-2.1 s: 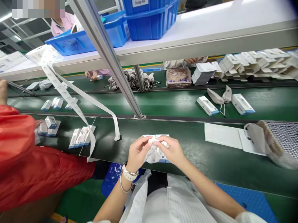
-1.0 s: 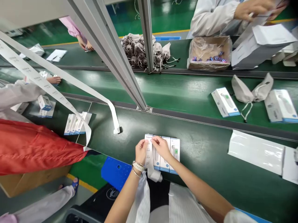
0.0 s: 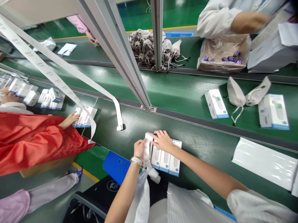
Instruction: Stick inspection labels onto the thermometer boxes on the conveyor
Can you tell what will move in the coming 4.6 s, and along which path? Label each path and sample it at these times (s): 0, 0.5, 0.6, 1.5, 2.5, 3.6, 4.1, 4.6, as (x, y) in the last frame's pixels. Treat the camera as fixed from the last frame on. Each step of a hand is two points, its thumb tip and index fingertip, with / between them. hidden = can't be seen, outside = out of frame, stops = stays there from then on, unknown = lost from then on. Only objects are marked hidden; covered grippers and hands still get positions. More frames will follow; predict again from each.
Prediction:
white label backing strip: (148, 159) (148, 161) (150, 162) (159, 162) (157, 163) (168, 159) (165, 160) hidden
left hand: (147, 139)/(143, 145) (147, 144)/(147, 148) (148, 145)/(149, 149) (159, 138)/(160, 145) (156, 142)/(157, 148) (169, 140)/(169, 144) (166, 141)/(165, 148) unknown
right hand: (152, 141)/(149, 133) (150, 143)/(148, 137) (152, 146)/(151, 143) (165, 141)/(162, 137) (163, 140)/(161, 133) (175, 143)/(172, 139) (171, 147)/(167, 139) (173, 147)/(169, 139)

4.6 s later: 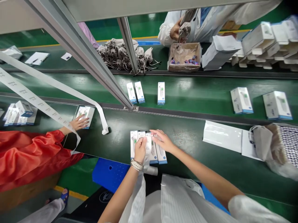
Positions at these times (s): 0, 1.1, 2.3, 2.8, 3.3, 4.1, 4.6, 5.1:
white label backing strip: hidden (162, 155) (146, 170) (125, 148) (89, 140) (127, 141) (96, 153) (106, 151)
pair of white-and-blue thermometer boxes: (85, 116) (85, 116) (85, 116) (85, 116) (85, 120) (139, 129) stops
right hand: (153, 137)/(150, 132) (166, 136)/(163, 134) (160, 143)/(162, 133) (153, 134)/(161, 127) unknown

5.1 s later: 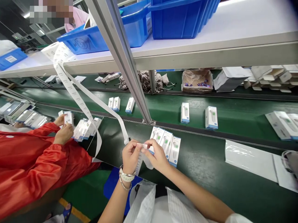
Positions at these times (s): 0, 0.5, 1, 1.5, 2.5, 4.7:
white label backing strip: (142, 155) (150, 147) (156, 145) (155, 146) (166, 150) hidden
left hand: (141, 144)/(142, 149) (153, 131)/(153, 135) (162, 128)/(161, 132) (159, 129)/(157, 135) (167, 134)/(165, 139) unknown
right hand: (144, 148)/(145, 148) (161, 135)/(159, 132) (167, 134)/(163, 127) (163, 135)/(161, 127) (170, 137)/(172, 139) (146, 109)/(148, 109)

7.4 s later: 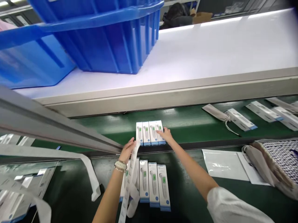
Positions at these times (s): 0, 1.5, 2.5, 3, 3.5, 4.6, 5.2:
white label backing strip: (132, 173) outside (127, 201) (125, 202) (125, 210) (136, 195) (133, 202)
bunch of four thermometer boxes: (150, 133) (128, 180) stops
left hand: (136, 143)/(138, 146) outside (127, 164)/(127, 169) (124, 168)/(124, 174) (122, 177)/(125, 182) (137, 165)/(136, 171) (131, 170)/(129, 182)

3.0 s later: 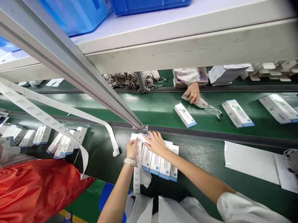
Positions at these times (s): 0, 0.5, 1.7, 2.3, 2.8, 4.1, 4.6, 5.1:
white label backing strip: (139, 162) (139, 166) (148, 159) (145, 163) (150, 170) (154, 163) (157, 171) (164, 175)
left hand: (139, 137)/(139, 143) (138, 143)/(140, 148) (151, 138)/(150, 142) (146, 140)/(143, 148) (151, 150)/(151, 145) (155, 142)/(152, 149) (156, 151)/(158, 154) (164, 157)/(160, 166)
right hand: (145, 142)/(143, 134) (143, 143)/(142, 137) (158, 142)/(154, 134) (151, 138)/(152, 136) (157, 149)/(155, 147) (161, 144)/(159, 138) (163, 150)/(161, 146) (167, 164)/(168, 161)

